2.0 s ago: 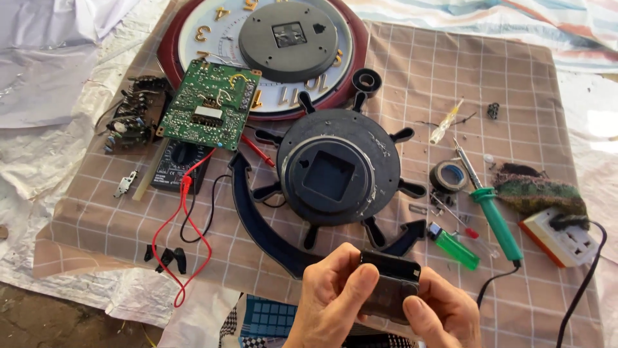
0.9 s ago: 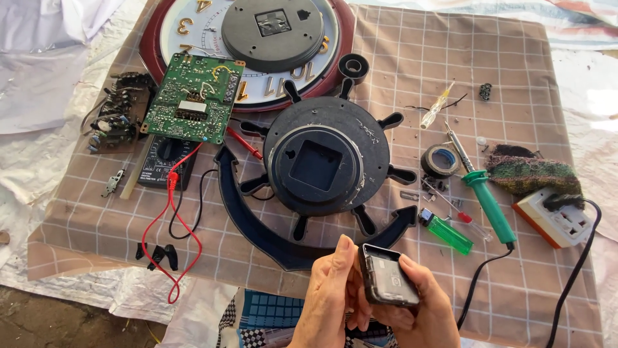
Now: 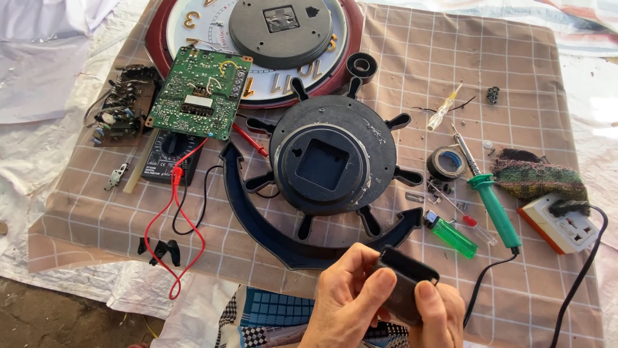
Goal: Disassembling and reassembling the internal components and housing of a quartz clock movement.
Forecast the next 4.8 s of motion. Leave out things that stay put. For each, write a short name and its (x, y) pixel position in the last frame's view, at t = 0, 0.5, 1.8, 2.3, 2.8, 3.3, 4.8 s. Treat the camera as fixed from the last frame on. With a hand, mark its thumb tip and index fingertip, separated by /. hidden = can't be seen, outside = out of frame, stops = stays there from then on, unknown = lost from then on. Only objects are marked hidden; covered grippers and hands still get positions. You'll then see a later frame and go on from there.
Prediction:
black quartz clock movement housing: (406, 282) (405, 285) (391, 283) (371, 276) (326, 176) (323, 173) (331, 176)
translucent clock movement cover: (403, 294) (400, 297) (391, 295) (373, 286) (324, 181) (320, 178) (329, 181)
left hand: (392, 269)/(389, 274) (373, 266)/(375, 286) (385, 286)/(373, 284) (374, 273)/(344, 283) (257, 208)/(268, 196) (264, 197)/(271, 181) (302, 194)/(287, 160)
right hand: (430, 286)/(412, 317) (398, 311)/(396, 311) (398, 305)/(392, 289) (362, 298)/(387, 251) (315, 190)/(340, 158) (311, 187)/(334, 163) (325, 190)/(341, 159)

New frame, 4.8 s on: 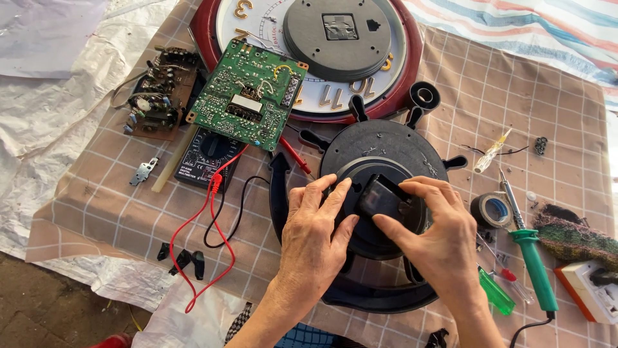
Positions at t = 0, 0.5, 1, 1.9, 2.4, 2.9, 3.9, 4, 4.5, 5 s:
black quartz clock movement housing: (388, 203) (385, 203) (384, 203) (478, 292) (471, 293) (462, 298) (433, 313) (430, 317) (372, 259) (368, 230)
translucent clock movement cover: (385, 208) (383, 208) (381, 208) hidden hidden hidden (431, 324) (427, 327) (372, 264) (368, 236)
left hand: (355, 217)/(345, 180) (351, 212)/(361, 187) (348, 211)/(361, 186) (390, 260)/(391, 220) (444, 309)/(442, 285) (450, 304)/(445, 299) (409, 275)/(452, 264) (401, 274)/(453, 270) (342, 232)/(379, 224) (339, 206)/(371, 199)
right hand: (380, 217)/(402, 187) (371, 219)/(398, 189) (370, 218)/(395, 190) (533, 301)/(441, 264) (512, 317)/(444, 265) (483, 319)/(430, 263) outside/(472, 288) outside/(495, 296) outside (553, 328)/(556, 321)

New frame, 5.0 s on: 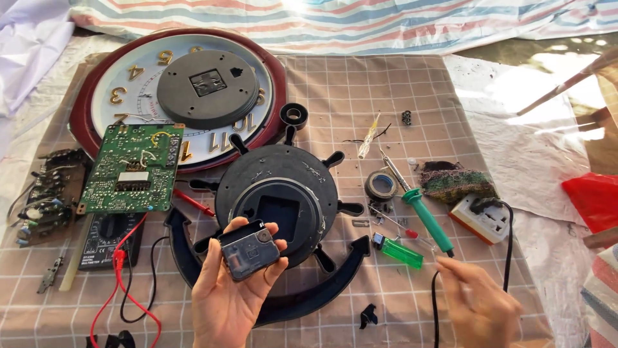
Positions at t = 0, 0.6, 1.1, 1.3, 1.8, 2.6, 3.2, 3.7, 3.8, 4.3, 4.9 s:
black quartz clock movement housing: (249, 249) (277, 257) (297, 261) (304, 269) (313, 284) (316, 283) (323, 281) (331, 292) (332, 292) (334, 293) (316, 273)
translucent clock movement cover: (251, 255) (282, 260) (307, 264) hidden hidden hidden (376, 263) (397, 269) (406, 272) (373, 283) (425, 270)
copper coil and circuit assembly: hidden hidden hidden hidden hidden hidden (320, 290) (325, 298) (327, 298) (326, 294) (307, 279)
left hand: (213, 240)/(245, 222) (250, 251)/(268, 226) (276, 258)/(292, 226) (288, 259)/(303, 242) (299, 260)/(323, 252) (303, 261)/(344, 255) (296, 243)/(339, 258) (289, 242)/(352, 278) (287, 244)/(353, 279) (299, 239)/(365, 275) (267, 226)/(340, 247)
right hand: (443, 267)/(442, 259) (414, 241)/(417, 220) (296, 284)/(309, 231) (301, 295)/(305, 240) (296, 289)/(301, 272) (312, 294)/(320, 297) (399, 246)/(366, 241) (403, 264)/(389, 257) (375, 275)/(365, 265) (339, 292)/(342, 283) (380, 270)/(370, 261)

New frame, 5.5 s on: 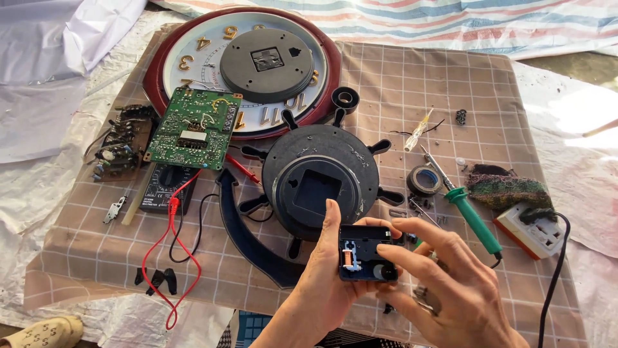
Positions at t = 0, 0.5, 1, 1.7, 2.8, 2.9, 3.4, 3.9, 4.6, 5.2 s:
black quartz clock movement housing: (368, 253) (410, 236) (406, 236) (383, 248) (375, 257) (375, 259) (373, 261) stops
translucent clock movement cover: (435, 285) (462, 278) (445, 283) (447, 270) hidden hidden hidden hidden hidden (447, 270)
copper coil and circuit assembly: (356, 255) hidden hidden (375, 247) (368, 260) (368, 262) (369, 263) (369, 264) (373, 268) (402, 254)
left hand: (329, 200)/(390, 230) (340, 203)/(391, 221) (399, 250)/(395, 249) (353, 229)/(381, 231) (352, 232)/(395, 231) (356, 231)/(390, 237) (358, 234)/(395, 241) (364, 234)/(388, 261) (361, 239)/(387, 255) (351, 233)/(396, 241)
right hand: (380, 285)/(386, 250) (422, 244)/(428, 244) (409, 236)/(416, 236) (397, 261)/(395, 251) (383, 263)/(385, 246) (384, 264)/(384, 247) (377, 263)/(377, 248) (380, 266)/(379, 250) (387, 263)/(378, 250) (402, 268)/(402, 254)

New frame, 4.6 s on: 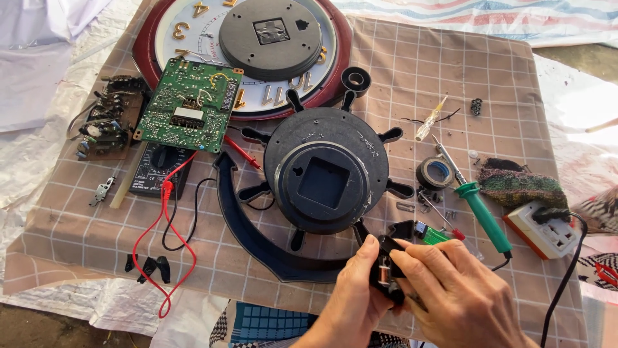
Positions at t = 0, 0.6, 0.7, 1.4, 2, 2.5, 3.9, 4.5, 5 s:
black quartz clock movement housing: (388, 270) (389, 265) (388, 265) (388, 257) (385, 255) (386, 256) (406, 239) (400, 246) (401, 247)
translucent clock movement cover: hidden (467, 276) (467, 276) (484, 254) (477, 254) (473, 266) (477, 268) (473, 271) (472, 274)
copper coil and circuit assembly: (387, 271) (418, 257) (419, 257) (446, 241) (446, 246) (433, 251) (486, 236) (483, 240) (484, 242)
left hand: (373, 238)/(400, 255) (363, 231)/(410, 242) (362, 229)/(411, 243) (363, 224)/(406, 233) (361, 225)/(403, 231) (362, 225)/(404, 232) (386, 221)/(416, 209) (407, 255)/(420, 227) (414, 256)/(423, 239)
right hand: (403, 266)/(394, 252) (418, 271)/(418, 256) (419, 269)/(416, 256) (449, 244)/(427, 248) (448, 258)/(438, 256) (427, 266)/(434, 260) (489, 241)/(471, 241) (482, 244)/(465, 241) (483, 247)/(464, 242)

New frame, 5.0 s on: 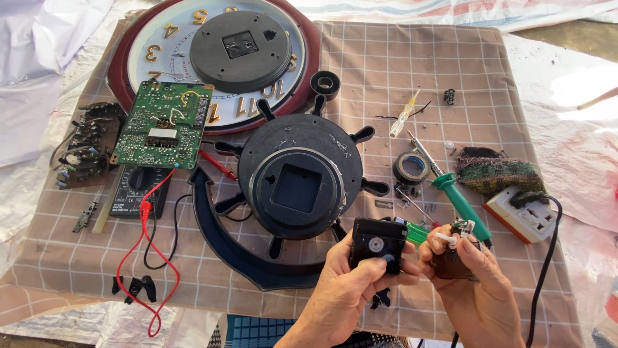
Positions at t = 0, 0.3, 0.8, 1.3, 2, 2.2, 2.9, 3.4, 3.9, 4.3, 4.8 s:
black quartz clock movement housing: (377, 246) (372, 245) (368, 246) (361, 245) (364, 248) (362, 248) (364, 248) (368, 247) (371, 252) (361, 259) (365, 261)
translucent clock movement cover: (452, 266) (451, 271) (452, 271) (436, 277) (435, 279) (435, 278) (429, 280) (451, 272) (452, 278) (431, 275) (461, 290)
copper coil and circuit assembly: (461, 233) (451, 241) (424, 249) (397, 248) (396, 255) (400, 261) (425, 259) (423, 250) (416, 246) (404, 252) (416, 260)
left hand: (388, 253)/(398, 235) (388, 253)/(390, 221) (404, 255)/(382, 224) (387, 252)/(377, 234) (386, 257)/(377, 240) (389, 254)/(379, 240) (391, 255)/(379, 241) (399, 254)/(389, 240) (393, 257)/(385, 243) (329, 242)/(371, 233) (336, 245)/(375, 234)
right hand: (459, 238)/(443, 235) (455, 242)/(430, 234) (422, 256)/(411, 249) (406, 270)/(409, 232) (397, 269)/(397, 245) (403, 270)/(402, 249) (422, 257)/(404, 247) (420, 262)/(420, 243) (416, 260)/(425, 241) (403, 261)/(412, 248) (418, 273)/(426, 248)

